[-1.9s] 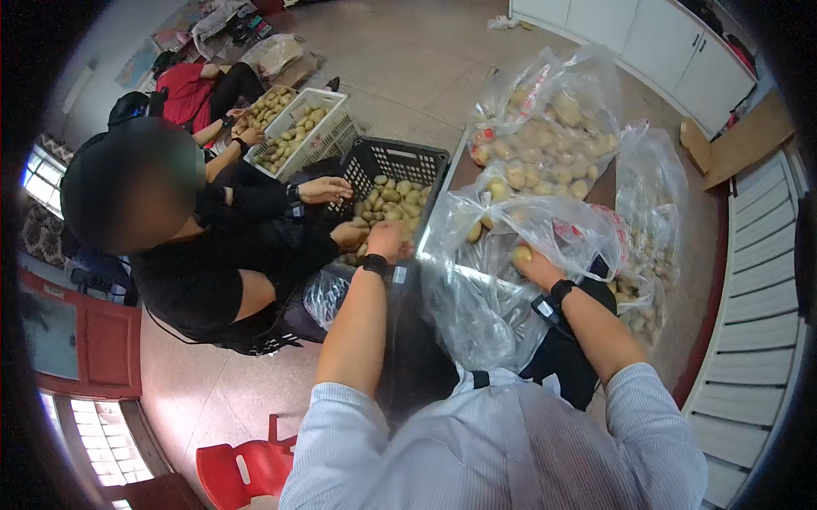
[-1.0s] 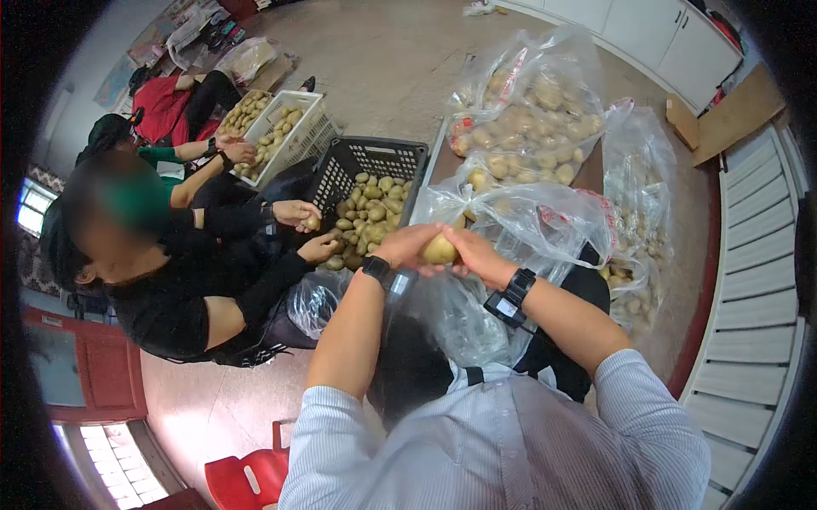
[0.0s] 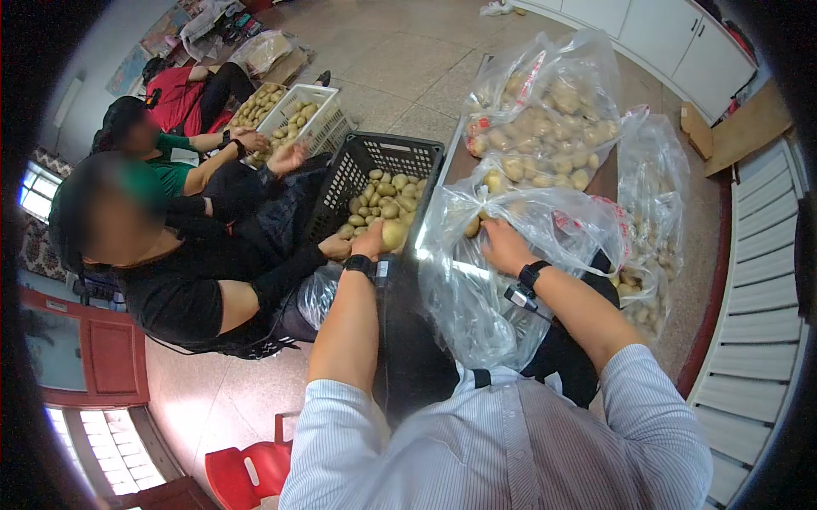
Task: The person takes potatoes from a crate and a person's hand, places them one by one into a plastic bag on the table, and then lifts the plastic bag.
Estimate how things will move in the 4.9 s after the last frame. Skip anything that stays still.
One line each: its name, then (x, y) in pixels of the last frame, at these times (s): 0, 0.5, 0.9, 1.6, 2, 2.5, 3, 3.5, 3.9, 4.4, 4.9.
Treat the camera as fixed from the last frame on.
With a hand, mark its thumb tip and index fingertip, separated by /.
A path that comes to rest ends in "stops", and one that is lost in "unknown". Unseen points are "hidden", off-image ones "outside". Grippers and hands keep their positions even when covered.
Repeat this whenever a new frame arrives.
small potato: (472, 227) (470, 227) (468, 232) (486, 246) (472, 246) (440, 240) (418, 228) (403, 226) hidden hidden hidden
oval yellow potato: hidden hidden hidden hidden hidden hidden hidden hidden (477, 234) (489, 246) (487, 256)
left hand: (384, 226)/(383, 223) (401, 224)/(401, 228) (438, 223)/(437, 229) (439, 229)/(442, 234) (437, 224)/(437, 230) (441, 219)/(446, 232) (414, 209)/(421, 214) (395, 212)/(399, 211) (386, 216)/(391, 215) (392, 242)/(375, 242) (387, 247)/(371, 244)
right hand: (486, 243)/(487, 223) (478, 230)/(479, 215) (473, 236)/(476, 224) (489, 248)/(489, 238) (465, 248)/(472, 237) (436, 242)/(440, 223) (479, 240)/(482, 217) (487, 226)/(482, 216) (486, 237)/(481, 222) (491, 258)/(490, 230) (491, 249)/(483, 235)

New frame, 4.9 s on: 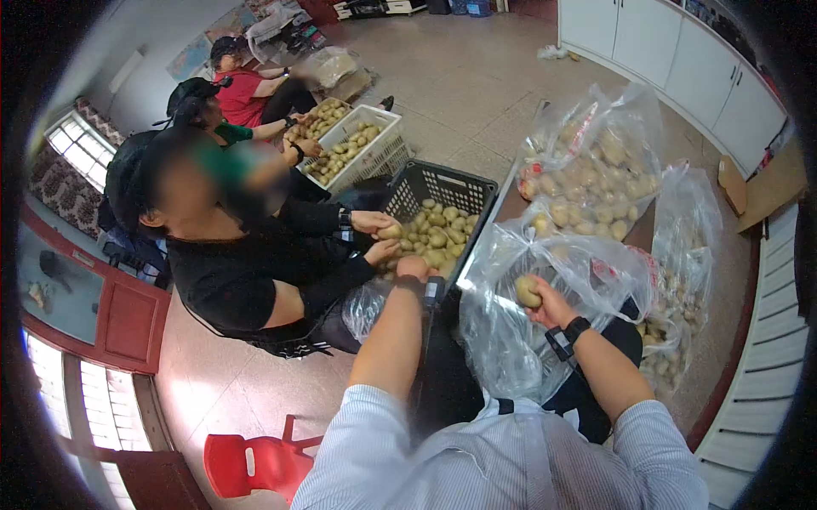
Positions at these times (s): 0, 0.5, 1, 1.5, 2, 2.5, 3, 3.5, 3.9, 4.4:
oval yellow potato: (527, 292) (510, 281) (487, 275) (431, 257) hidden hidden hidden hidden hidden hidden
clear plastic bag with red print: (543, 302) (543, 302) (543, 302) (543, 302) (544, 305) (541, 301) (531, 294) (532, 287) (535, 289) (538, 293)
left hand: (435, 272)/(420, 267) (468, 247)/(470, 253) (486, 256)/(486, 268) (434, 253)/(425, 251) (467, 254)/(468, 256) (504, 284)/(502, 285) (490, 259)/(491, 253) (493, 246)/(494, 237) stops
right hand: (532, 286)/(525, 273) (509, 278)/(504, 275) (499, 268)/(493, 280) (530, 318)/(555, 307) (533, 333)/(539, 334) (519, 350)/(528, 348) (578, 211)/(580, 209) (612, 214)/(626, 204) (556, 259)/(554, 255) (563, 257)/(564, 254)

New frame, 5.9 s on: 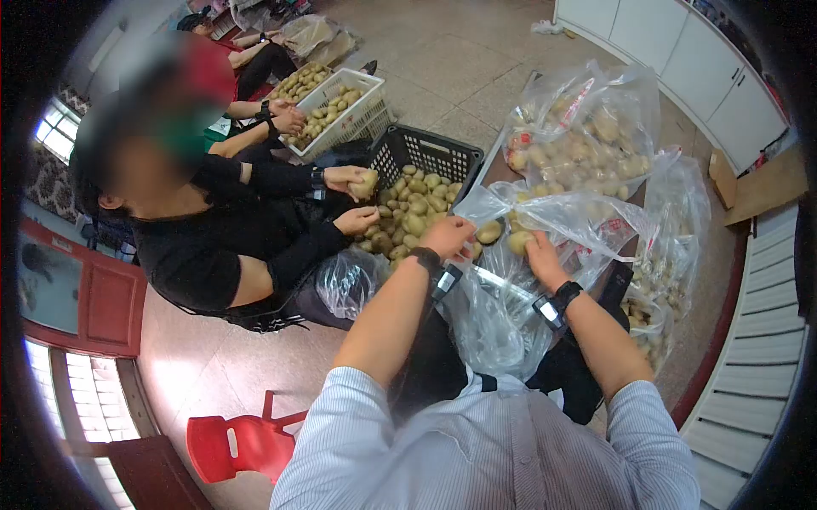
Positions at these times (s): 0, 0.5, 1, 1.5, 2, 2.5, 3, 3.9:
oval yellow potato: (521, 241) (481, 247) (444, 227) (423, 227) (415, 227) hidden hidden hidden
large long potato: (526, 219) (526, 219) (526, 219) (519, 223) (518, 221) (520, 218) (521, 229) (507, 241)
left hand: (474, 223)/(473, 228) (486, 226)/(487, 234) (447, 210)/(451, 212) (423, 227)/(416, 228) (405, 243)/(406, 234) (414, 238)/(406, 234) (430, 209)/(430, 211) (465, 219)/(460, 227)
right hand: (528, 238)/(528, 232) (492, 227)/(485, 242) (512, 250)/(515, 241) (528, 233)/(525, 217) (529, 228)/(523, 216) (528, 223)/(527, 212) (530, 241)/(530, 221) (528, 237)/(522, 231)

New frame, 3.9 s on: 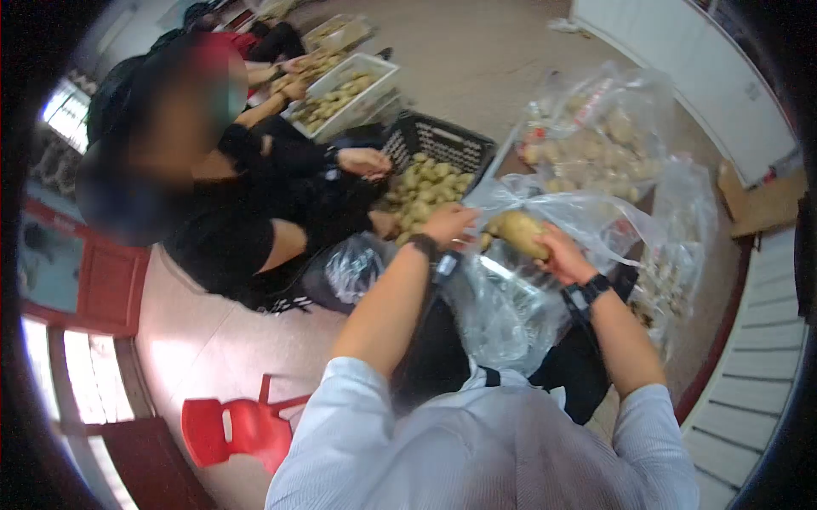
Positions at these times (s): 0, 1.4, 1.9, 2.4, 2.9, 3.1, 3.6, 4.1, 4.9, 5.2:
large long potato: (520, 233) (431, 210) (427, 214) hidden hidden hidden hidden hidden hidden hidden
yellow potato: hidden (546, 262) (545, 267) (539, 263) (514, 259) (503, 250) (485, 235) (445, 209) hidden hidden
plump brownish potato: (500, 223) (500, 223) (500, 223) (500, 223) (500, 223) (500, 223) (500, 223) (500, 225) (505, 240) (510, 252)
left hand: (478, 208)/(473, 216) (415, 185)/(413, 199) (408, 220)/(410, 222) (440, 204)/(440, 206) (476, 222)/(473, 215) (481, 212)/(476, 219) (489, 219)/(488, 228) (446, 196)/(449, 202) (428, 209)/(420, 218) (413, 224)/(406, 222)
right hand: (540, 230)/(534, 224) (550, 265)/(555, 247) (546, 275)/(555, 258) (536, 269)/(547, 251) (519, 250)/(516, 262) (511, 241)/(506, 254) (506, 223)/(494, 244) (510, 239)/(512, 225) (515, 243)/(511, 231) (521, 257)/(518, 240)

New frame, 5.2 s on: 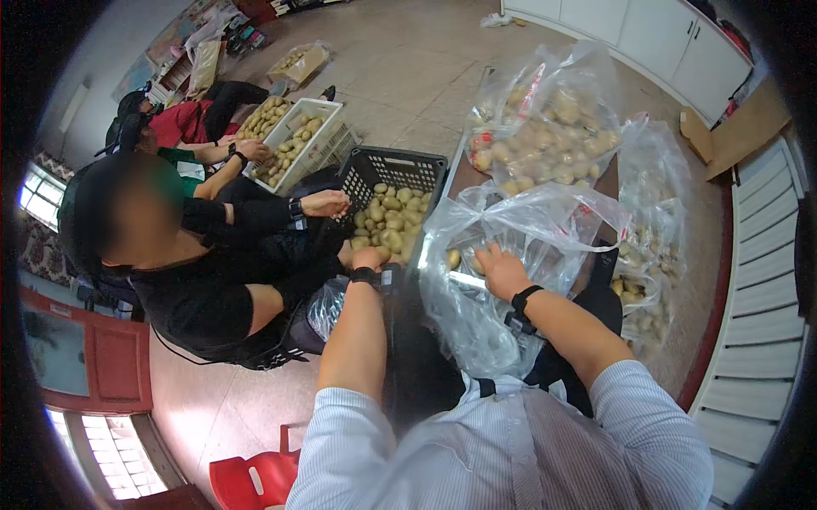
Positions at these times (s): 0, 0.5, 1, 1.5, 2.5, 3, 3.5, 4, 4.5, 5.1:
plump brownish potato: (480, 263) (487, 267) (467, 254) (435, 253) hidden hidden hidden hidden hidden hidden
small yellow potato: (453, 259) (453, 259) (453, 259) (453, 259) (478, 263) (412, 250) hidden hidden hidden hidden
clear plastic bag with red print: (506, 270) (506, 270) (506, 270) (506, 270) (506, 270) (506, 270) (514, 269) (511, 260) (525, 254) (551, 253)
left hand: (383, 258)/(376, 257) (396, 229)/(396, 231) (436, 236)/(435, 242) (434, 229)/(438, 241) (379, 266)/(376, 257) (407, 230)/(412, 237) (436, 238)/(424, 252) (436, 231)/(428, 231) (429, 174)/(437, 187) (419, 188)/(430, 201)
right hand: (490, 267)/(483, 251) (488, 268)/(489, 253) (475, 242)/(464, 253) (456, 247)/(455, 251) (477, 265)/(479, 260) (436, 261)/(434, 245) (625, 248)/(628, 247) (615, 263)/(613, 266) (589, 239)/(582, 234) (660, 216)/(653, 211)

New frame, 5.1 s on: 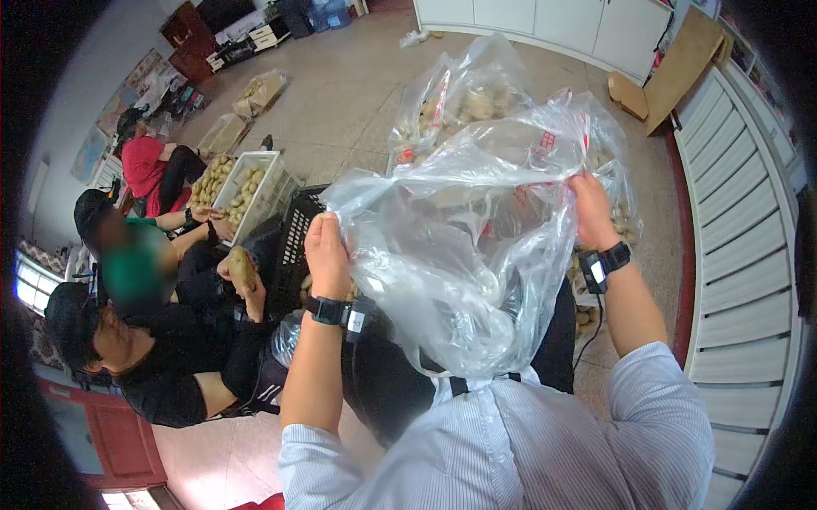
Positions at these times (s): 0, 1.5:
clear plastic bag with red print: (462, 240) (265, 205)
left hand: (330, 212)/(342, 221) (249, 236)/(244, 235)
right hand: (572, 175)/(564, 173) (535, 262)/(567, 249)

